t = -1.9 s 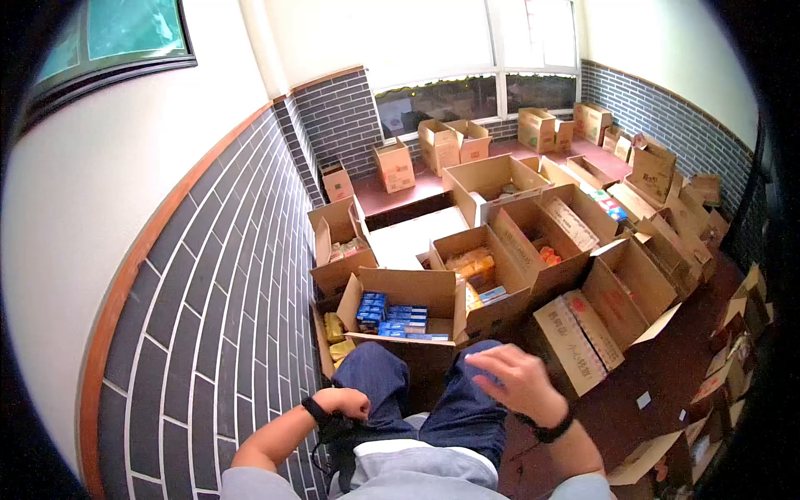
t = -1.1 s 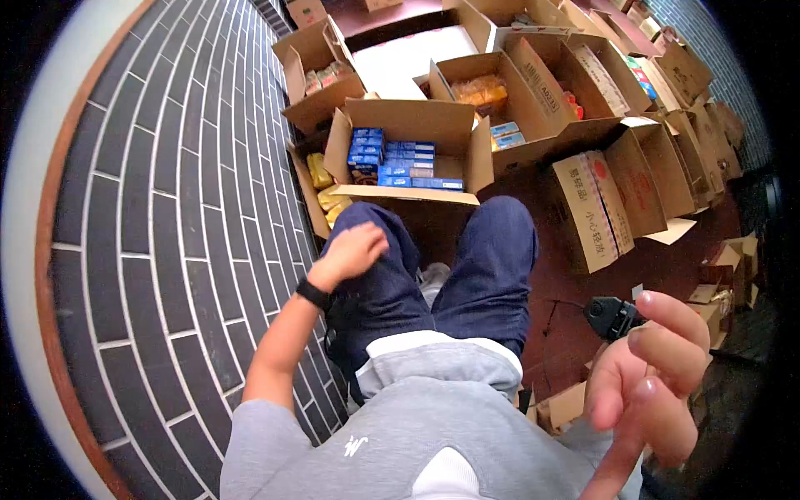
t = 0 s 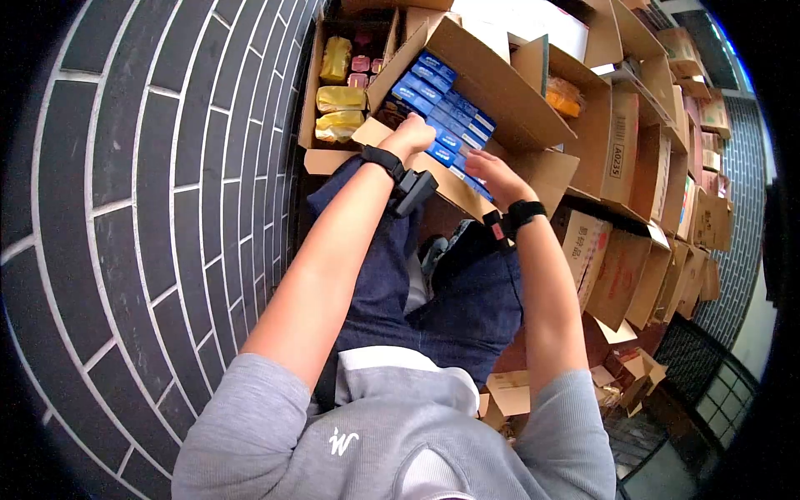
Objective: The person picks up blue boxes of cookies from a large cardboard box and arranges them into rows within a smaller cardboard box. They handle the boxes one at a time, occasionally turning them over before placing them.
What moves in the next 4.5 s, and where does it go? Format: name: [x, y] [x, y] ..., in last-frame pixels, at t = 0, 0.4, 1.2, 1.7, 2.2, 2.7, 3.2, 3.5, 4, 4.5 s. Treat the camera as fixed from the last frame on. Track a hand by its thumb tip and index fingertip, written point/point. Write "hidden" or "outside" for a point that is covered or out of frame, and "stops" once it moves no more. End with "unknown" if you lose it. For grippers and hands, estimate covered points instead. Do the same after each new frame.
blue cookie box: [445, 149] [446, 146] [494, 142] [497, 155] [490, 148] [447, 87] [502, 107] [522, 128] [520, 137] [517, 139]
left hand: [426, 127]/[412, 120] [430, 122]/[411, 119] [457, 144]/[465, 119] [471, 149]/[468, 140] [464, 137]/[459, 112] [435, 86]/[424, 60] [497, 123]/[482, 90] [524, 138]/[504, 111] [525, 149]/[510, 123] [524, 150]/[509, 126]
right hand: [467, 152]/[465, 151] [448, 156]/[447, 151] [526, 158]/[533, 149] [546, 155]/[533, 154] [527, 158]/[527, 150] [467, 100]/[478, 87] [532, 122]/[541, 110] [544, 142]/[555, 124] [532, 153]/[543, 140] [520, 151]/[522, 133]

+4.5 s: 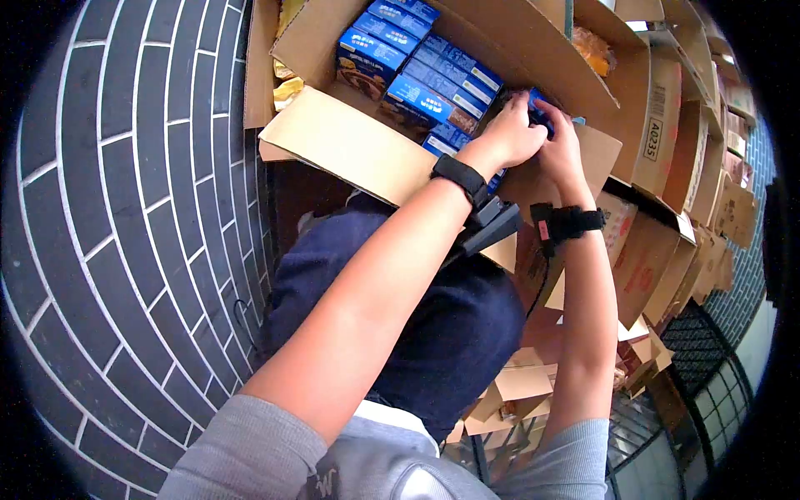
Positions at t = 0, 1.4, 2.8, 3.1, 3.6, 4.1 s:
blue cookie box: hidden [487, 146] [521, 166] [534, 151] [526, 133] [529, 121]
left hand: [541, 124]/[520, 86] [479, 89]/[457, 78] [555, 136]/[536, 131] [544, 154]/[530, 125] [521, 128]/[524, 103] [516, 146]/[520, 96]
right hand: [536, 124]/[539, 98] [496, 164]/[506, 138] [524, 173]/[533, 145] [537, 156]/[547, 134] [538, 149]/[546, 129] [521, 150]/[536, 121]

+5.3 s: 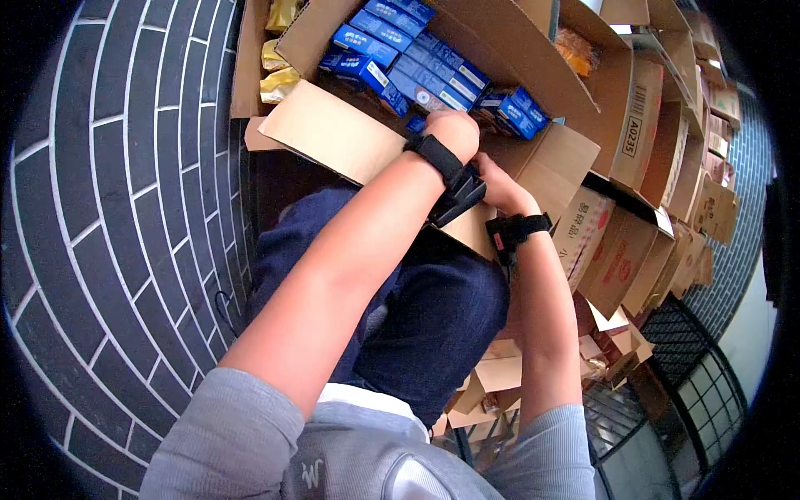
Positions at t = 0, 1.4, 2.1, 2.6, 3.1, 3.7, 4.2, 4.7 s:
blue cookie box: [431, 131] [532, 113] [526, 124] [520, 122] [514, 128] [509, 137] [506, 133] [510, 128]
left hand: [458, 143]/[457, 136] [535, 79]/[509, 37] [526, 127]/[513, 85] [518, 128]/[500, 101] [511, 137]/[510, 106] [499, 133]/[479, 128] [502, 103]/[497, 96] [501, 115]/[496, 100]
right hand: [463, 174]/[466, 154] [564, 158]/[571, 145] [532, 150]/[556, 125] [527, 138]/[542, 120] [505, 145]/[528, 125] [517, 152]/[523, 127] [516, 143]/[520, 108] [509, 137]/[529, 99]

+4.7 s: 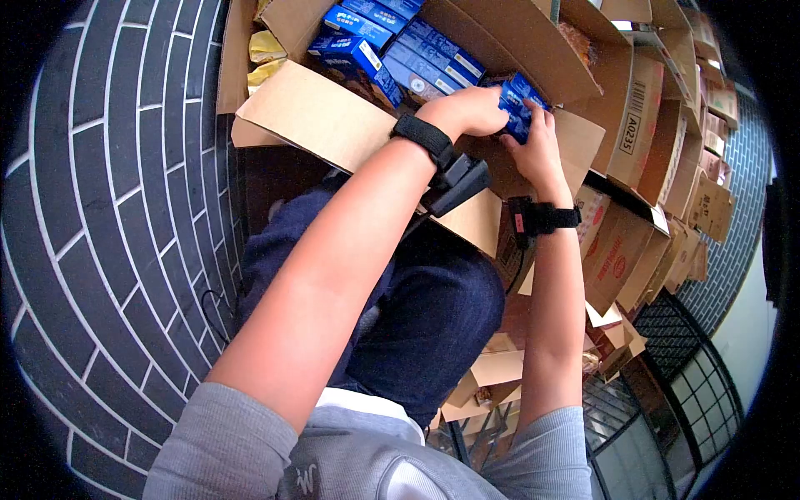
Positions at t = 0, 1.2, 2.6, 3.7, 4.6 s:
blue cookie box: [526, 92] [506, 114] [532, 93] [529, 92] [533, 83]
blue cookie box: [515, 107] [481, 143] [481, 143] [487, 154] [528, 107]
blue cookie box: [510, 126] [475, 155] [475, 155] [475, 155] hidden
left hand: [499, 110]/[493, 94] [492, 116]/[501, 91] [489, 94]/[494, 80] [514, 124]/[499, 124] [516, 92]/[499, 70]
right hand: [507, 133]/[528, 95] [503, 122]/[519, 104] [540, 123]/[562, 113] [495, 142]/[503, 114] [536, 119]/[555, 95]

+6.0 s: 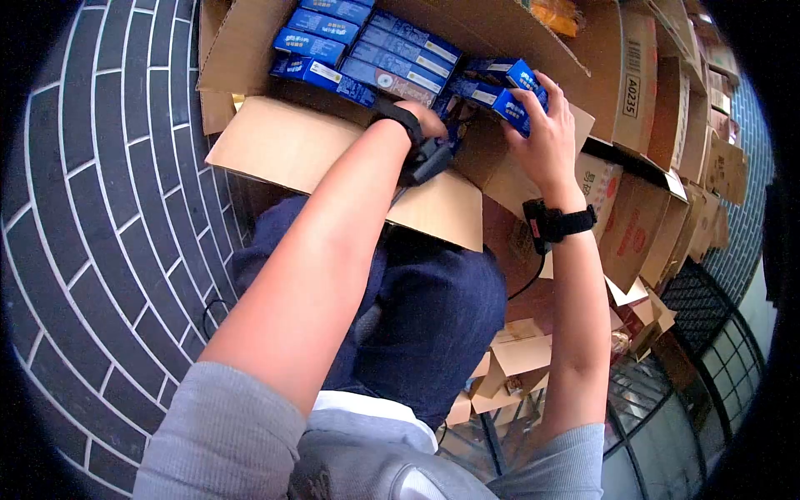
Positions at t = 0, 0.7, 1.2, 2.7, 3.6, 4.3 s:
blue cookie box: [510, 76] [498, 63] stops
blue cookie box: [492, 101] [488, 80] stops
blue cookie box: [448, 122] [479, 114] [475, 91] [497, 98] stops
blue cookie box: [388, 81] [388, 81] [388, 81] [406, 70] [479, 82] [496, 120]
left hand: [448, 138]/[430, 138] [459, 90]/[458, 111] [435, 66]/[426, 56] [416, 54]/[383, 39] [462, 103]/[431, 51] [483, 95]/[478, 83]
right hand: [514, 121]/[516, 87] [488, 116]/[495, 75] [475, 122]/[483, 99] [404, 89]/[407, 63] [483, 128]/[555, 117] [524, 143]/[537, 115]

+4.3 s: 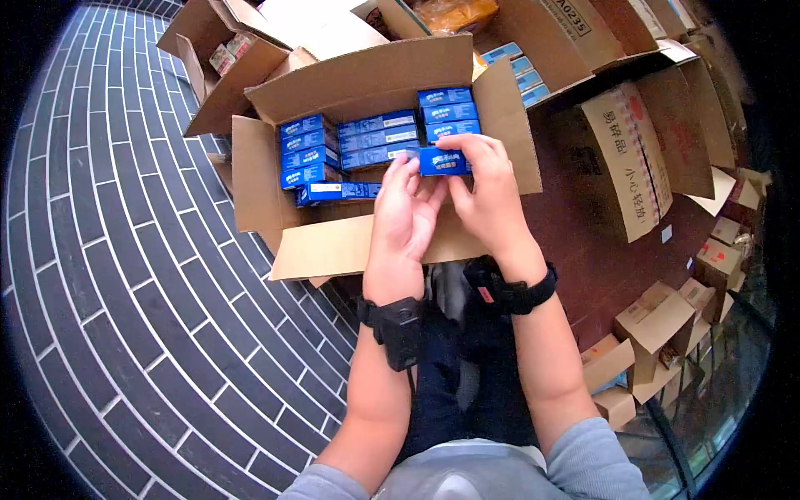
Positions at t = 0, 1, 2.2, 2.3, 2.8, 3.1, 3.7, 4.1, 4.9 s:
blue cookie box: [444, 161] [458, 153] stops
blue cookie box: [340, 192] [344, 192] [368, 181] [371, 180] [388, 183] [426, 175] [462, 170] [466, 172] [473, 177]
left hand: [412, 157]/[412, 146] [303, 174]/[310, 172] [348, 171]/[360, 172] [351, 170]/[361, 169] [362, 161]/[367, 153] [404, 158]/[409, 154] [382, 148]/[394, 158] [354, 163]/[364, 167] [363, 150]/[352, 160]
right hand: [459, 169]/[446, 144] [419, 196]/[417, 173] [406, 201]/[411, 166] [411, 199]/[414, 161] [418, 196]/[416, 167] [457, 181]/[454, 156] [444, 180]/[444, 158] [442, 187]/[446, 167] [440, 191]/[453, 163]

